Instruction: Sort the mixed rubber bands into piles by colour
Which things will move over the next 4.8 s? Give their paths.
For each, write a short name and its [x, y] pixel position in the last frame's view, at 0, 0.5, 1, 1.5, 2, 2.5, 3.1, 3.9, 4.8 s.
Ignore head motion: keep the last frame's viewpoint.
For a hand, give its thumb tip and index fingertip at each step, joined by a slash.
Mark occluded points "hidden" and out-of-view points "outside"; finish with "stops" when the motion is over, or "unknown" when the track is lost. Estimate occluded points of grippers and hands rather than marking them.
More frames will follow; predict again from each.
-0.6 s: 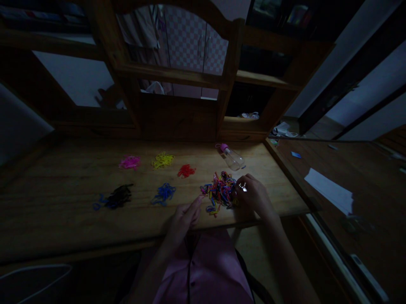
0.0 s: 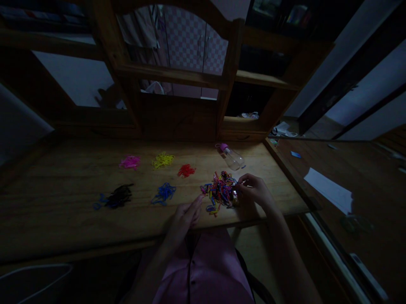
left hand: [201, 198]/[192, 217] [201, 197]/[193, 218] [202, 197]/[194, 219] [201, 197]/[194, 220] [201, 198]/[194, 220] [202, 199]/[195, 220] [201, 197]/[195, 219] [200, 198]/[194, 220] [196, 193]/[198, 206]
right hand: [237, 185]/[239, 184] [240, 180]/[240, 178] [237, 183]/[235, 180] [244, 187]/[241, 187] [242, 190]/[237, 193] [240, 190]/[233, 190] [240, 187]/[239, 187] [240, 190]/[237, 189] [236, 186]/[239, 184]

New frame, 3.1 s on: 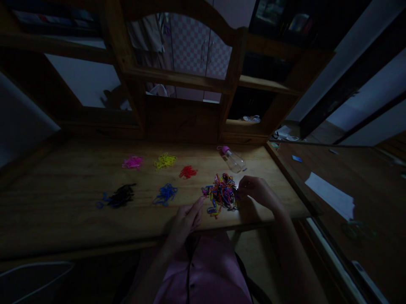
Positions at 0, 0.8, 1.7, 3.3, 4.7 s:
left hand: [203, 199]/[196, 220] [202, 200]/[195, 221] [198, 195]/[199, 207] unknown
right hand: [241, 190]/[240, 190] [241, 193]/[238, 191] [237, 188]/[240, 186] [253, 190]/[250, 189] [256, 185]/[252, 186]

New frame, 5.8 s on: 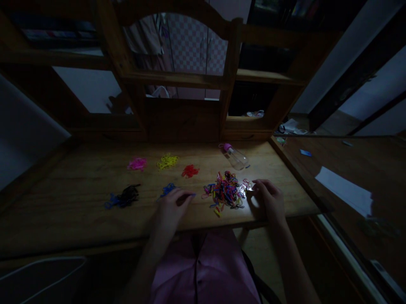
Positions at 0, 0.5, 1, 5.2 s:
left hand: [192, 195]/[195, 196] [197, 203]/[200, 197] [190, 199]/[189, 201] [114, 208]/[112, 205]

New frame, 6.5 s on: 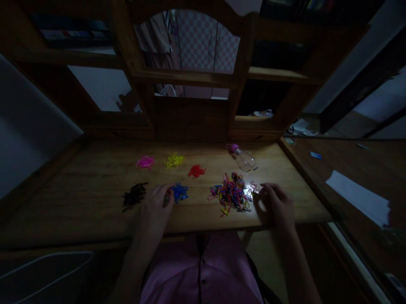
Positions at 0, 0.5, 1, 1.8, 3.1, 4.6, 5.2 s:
small bunch of black rubber bands: hidden hidden hidden [234, 203] hidden [225, 199] hidden
left hand: [174, 192]/[177, 188] [215, 203]/[217, 202] [216, 205]/[218, 204] [231, 204]/[232, 203] [227, 201]/[230, 197] [225, 198]/[225, 193] [214, 191]/[212, 187]
right hand: [267, 186]/[262, 186] [242, 208]/[239, 204] [242, 206]/[241, 204] [241, 207]/[237, 205] [251, 212]/[247, 211] [230, 199]/[226, 199] [225, 200]/[225, 196]

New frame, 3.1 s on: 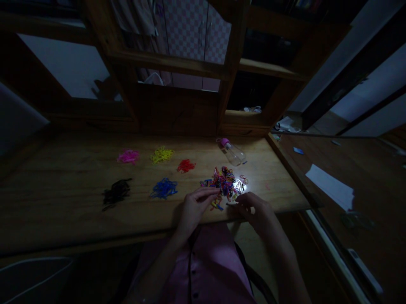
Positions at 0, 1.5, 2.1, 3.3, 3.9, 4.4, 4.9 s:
left hand: [216, 195]/[220, 191] [214, 192]/[214, 187] [203, 186]/[202, 181] [211, 188]/[215, 187] [211, 189]/[210, 186] [213, 191]/[213, 186] [213, 191]/[217, 190]
right hand: [239, 205]/[236, 203] [220, 193]/[216, 193] [215, 194]/[215, 190] [220, 193]/[214, 192] [228, 199]/[230, 200] [230, 200]/[230, 200] [220, 198]/[218, 197]

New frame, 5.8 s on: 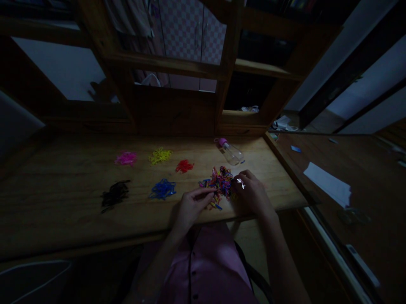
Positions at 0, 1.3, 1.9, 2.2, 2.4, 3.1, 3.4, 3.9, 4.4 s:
left hand: [215, 194]/[216, 190] [210, 190]/[212, 185] [210, 189]/[211, 186] [212, 190]/[212, 186] [212, 191]/[213, 185] [212, 191]/[213, 185] [211, 190]/[212, 184] stops
right hand: [237, 182]/[235, 181] [237, 178]/[233, 177] [236, 184]/[235, 185] [236, 185]/[236, 184] [235, 184]/[234, 183] [234, 184]/[233, 180] [235, 184]/[235, 182] [214, 189]/[212, 186] [230, 183]/[228, 175]

